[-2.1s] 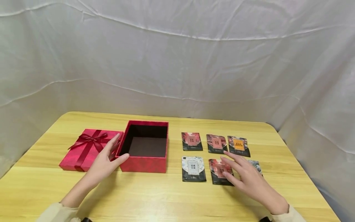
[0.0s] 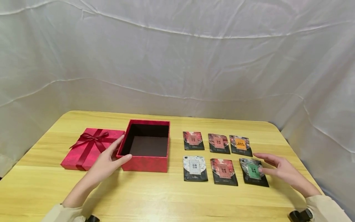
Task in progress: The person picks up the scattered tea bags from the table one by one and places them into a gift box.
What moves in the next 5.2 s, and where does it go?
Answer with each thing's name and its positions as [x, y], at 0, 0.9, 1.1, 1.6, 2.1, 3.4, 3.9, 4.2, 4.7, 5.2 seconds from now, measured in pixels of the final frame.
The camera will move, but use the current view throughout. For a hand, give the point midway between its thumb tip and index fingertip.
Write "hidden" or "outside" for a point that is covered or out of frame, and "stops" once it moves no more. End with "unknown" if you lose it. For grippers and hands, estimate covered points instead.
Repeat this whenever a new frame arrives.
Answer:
green-label tea bag: [254, 172] [254, 171] [254, 170] [251, 167] [247, 161] [224, 153] [214, 152] [206, 153] [198, 154] [192, 144]
right hand: [257, 161] [255, 172] [255, 170] [252, 168] [249, 161] [227, 154] [215, 153] [210, 153] [202, 152] [196, 142]

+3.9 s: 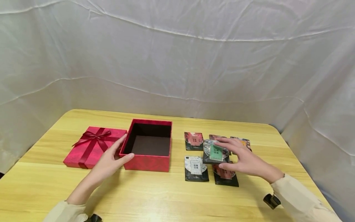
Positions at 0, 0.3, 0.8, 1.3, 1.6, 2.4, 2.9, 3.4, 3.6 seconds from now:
green-label tea bag: [216, 152] [209, 154] [201, 154] [196, 145] [190, 138] [171, 140] [161, 134] [153, 134] [152, 133]
right hand: [217, 154] [212, 153] [204, 152] [199, 142] [192, 139] [172, 140] [161, 134] [154, 134] [153, 132]

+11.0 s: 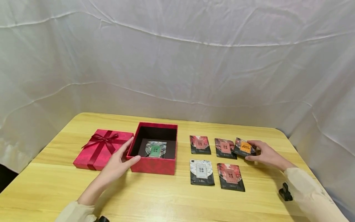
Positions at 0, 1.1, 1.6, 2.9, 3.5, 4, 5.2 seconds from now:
orange-label tea bag: [245, 148] [234, 146] [226, 149] [205, 146] [200, 142] [188, 141] [166, 138]
right hand: [247, 149] [236, 147] [229, 150] [207, 146] [203, 142] [190, 141] [168, 138]

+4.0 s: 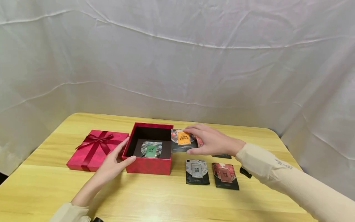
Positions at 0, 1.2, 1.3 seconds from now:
orange-label tea bag: [184, 140] [162, 138] [161, 137]
right hand: [186, 140] [164, 138] [163, 138]

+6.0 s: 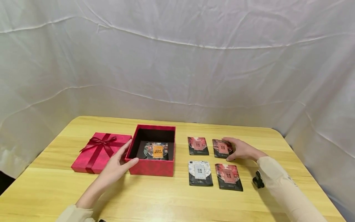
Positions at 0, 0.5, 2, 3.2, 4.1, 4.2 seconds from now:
dark tea bag with pink label: [223, 149] [224, 148] [219, 147] [213, 148] [205, 148] [204, 148]
right hand: [225, 149] [225, 149] [221, 147] [216, 149] [208, 149] [207, 149]

